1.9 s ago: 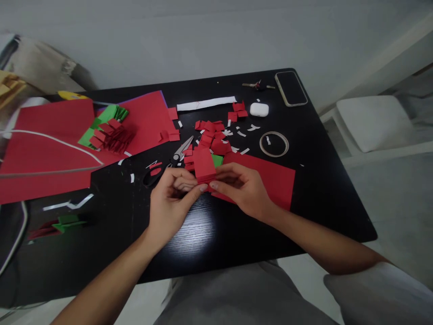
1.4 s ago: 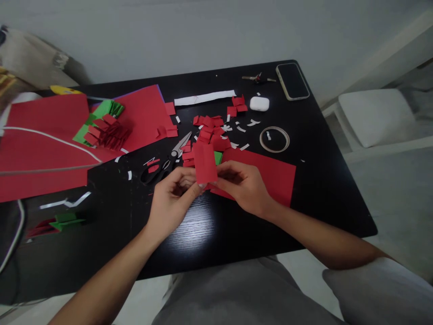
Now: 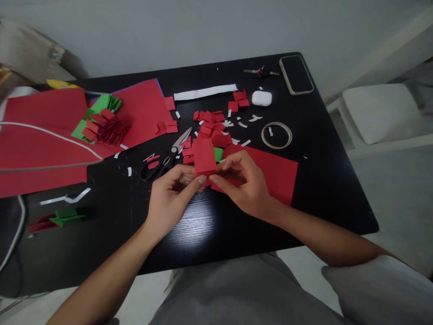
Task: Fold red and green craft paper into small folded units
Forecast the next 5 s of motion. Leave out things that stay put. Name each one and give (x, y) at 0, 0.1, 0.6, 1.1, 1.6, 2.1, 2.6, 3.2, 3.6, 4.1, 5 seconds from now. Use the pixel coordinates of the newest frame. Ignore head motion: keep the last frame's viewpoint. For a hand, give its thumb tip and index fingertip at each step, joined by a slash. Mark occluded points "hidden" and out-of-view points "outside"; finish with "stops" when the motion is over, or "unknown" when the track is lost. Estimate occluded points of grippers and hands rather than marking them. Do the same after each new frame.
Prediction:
creased red paper piece: (205, 160) (204, 162) (206, 167) (205, 169) (207, 168) (207, 168) (206, 170) (208, 170) (209, 166) (209, 167) (206, 169)
left hand: (208, 177)/(203, 175) (207, 179)/(196, 171) (204, 184)/(204, 176) (203, 180)/(203, 177) (203, 182)/(205, 178) (203, 181)/(205, 179) (205, 181)/(204, 180) (206, 184)/(201, 178) (204, 180)/(204, 185) stops
right hand: (211, 179)/(218, 171) (211, 180)/(215, 177) (210, 180)/(208, 173) (209, 181)/(209, 175) (209, 180)/(210, 178) (210, 180)/(210, 178) (208, 181)/(215, 172) (207, 182)/(218, 161) (208, 179)/(225, 157) (207, 180)/(224, 159) (207, 180)/(221, 162)

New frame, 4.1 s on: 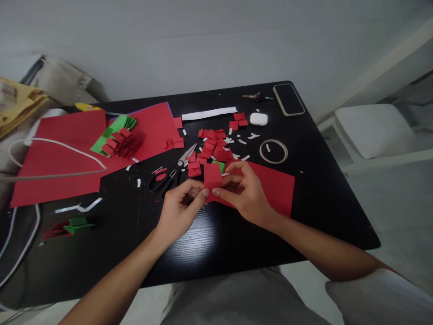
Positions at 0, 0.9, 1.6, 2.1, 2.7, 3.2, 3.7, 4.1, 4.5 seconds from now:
creased red paper piece: (212, 180) (210, 181) (212, 178) (212, 180) (210, 183) (207, 191) (210, 198) (205, 199) (204, 191)
left hand: (209, 190)/(209, 194) (211, 190)/(206, 194) (212, 192)/(208, 187) (205, 186)/(204, 179) (205, 189)/(206, 184) (196, 187)/(202, 188) (204, 189)/(206, 179) (207, 191)/(202, 188) (211, 195)/(210, 183)
right hand: (211, 191)/(226, 173) (210, 192)/(223, 175) (215, 182)/(216, 181) (216, 181)/(219, 179) (214, 186)/(217, 182) (218, 184)/(224, 181) (212, 190)/(212, 182) (213, 190)/(212, 186) (216, 183)/(212, 172)

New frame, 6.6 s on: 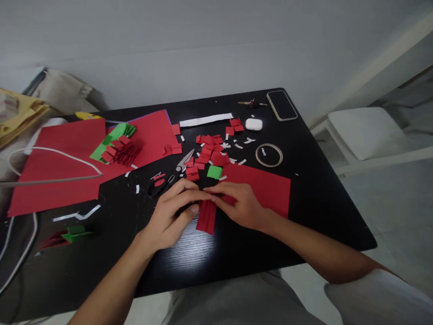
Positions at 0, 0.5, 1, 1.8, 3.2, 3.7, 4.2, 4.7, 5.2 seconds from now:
creased red paper piece: (207, 214) (211, 210) (212, 209) (217, 214) (216, 219) (209, 213) (204, 218) (211, 214) (215, 216)
left hand: (196, 202)/(212, 199) (199, 207)/(210, 198) (199, 206)/(207, 199) (204, 216)/(215, 201) (203, 213)/(211, 205) (201, 213)/(205, 211) (202, 214)/(206, 211) (202, 212)/(203, 209) (204, 206)/(202, 202)
right hand: (211, 197)/(203, 193) (210, 200)/(203, 195) (209, 199)/(203, 194) (210, 197)/(206, 194) (208, 208)/(211, 195) (210, 204)/(211, 197) (219, 211)/(208, 212) (209, 208)/(207, 204) (210, 201)/(210, 199)

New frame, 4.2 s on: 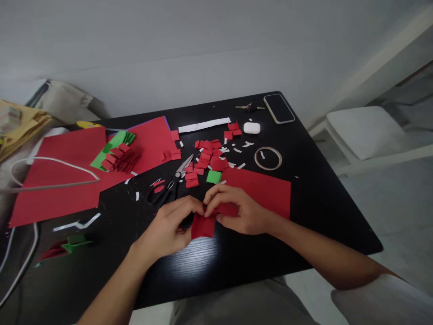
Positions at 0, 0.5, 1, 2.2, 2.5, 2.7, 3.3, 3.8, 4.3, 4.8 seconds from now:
creased red paper piece: (204, 225) (210, 220) (215, 222) (212, 215) (209, 217) (209, 218) (211, 224) (214, 226) (211, 217) (210, 220)
left hand: (202, 220)/(206, 217) (202, 218)/(202, 215) (203, 212)/(202, 208) (199, 214)/(202, 213) (200, 215)/(200, 218) (199, 215)/(201, 217) (200, 220)/(204, 220) (200, 223)/(205, 223) (199, 220)/(202, 219) (205, 217)/(210, 214)
right hand: (219, 217)/(208, 219) (208, 214)/(207, 211) (209, 207)/(209, 205) (229, 175)/(232, 198) (253, 165)/(247, 202) (248, 163)/(250, 202) (219, 211)/(218, 216) (219, 228)/(213, 226) (214, 221)/(218, 216) (212, 222)/(216, 220)

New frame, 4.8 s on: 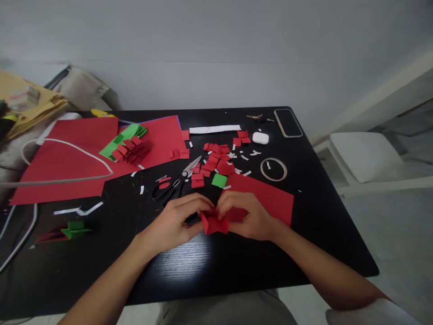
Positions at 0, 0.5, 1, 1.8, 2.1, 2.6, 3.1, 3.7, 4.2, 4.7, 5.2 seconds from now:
creased red paper piece: (214, 222) (218, 220) (217, 220) (218, 220) (218, 220) (219, 218) (209, 235) (210, 241) (213, 218) (210, 201) (212, 201)
left hand: (209, 219)/(215, 216) (207, 216)/(215, 213) (206, 216)/(215, 210) (207, 215)/(215, 208) (208, 216)/(215, 210) (205, 221)/(216, 210) (206, 223)/(206, 228) (207, 230)/(208, 235) (199, 228)/(204, 219) (207, 207)/(202, 204) (209, 207)/(205, 203)
right hand: (216, 225)/(221, 223) (216, 219)/(214, 215) (221, 214)/(215, 214) (220, 216)/(216, 213) (220, 216)/(216, 213) (224, 215)/(219, 213) (217, 230)/(212, 231) (217, 233)/(211, 236) (217, 219)/(217, 217) (213, 211)/(216, 204) (214, 208)/(217, 199)

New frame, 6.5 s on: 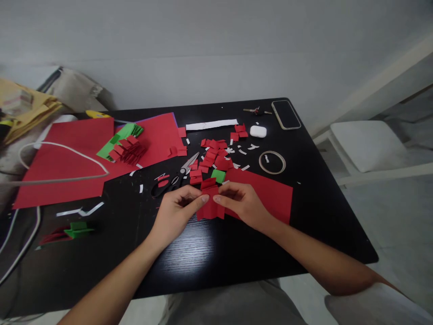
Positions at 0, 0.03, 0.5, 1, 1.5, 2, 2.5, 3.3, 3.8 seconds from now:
right hand: (211, 200)/(214, 198) (211, 200)/(215, 199) (213, 199)/(216, 202) (211, 201)/(213, 203) (213, 202)/(214, 205) (211, 204)/(213, 199) (211, 203)/(213, 198) (214, 197)/(211, 193) (218, 199)/(216, 182)

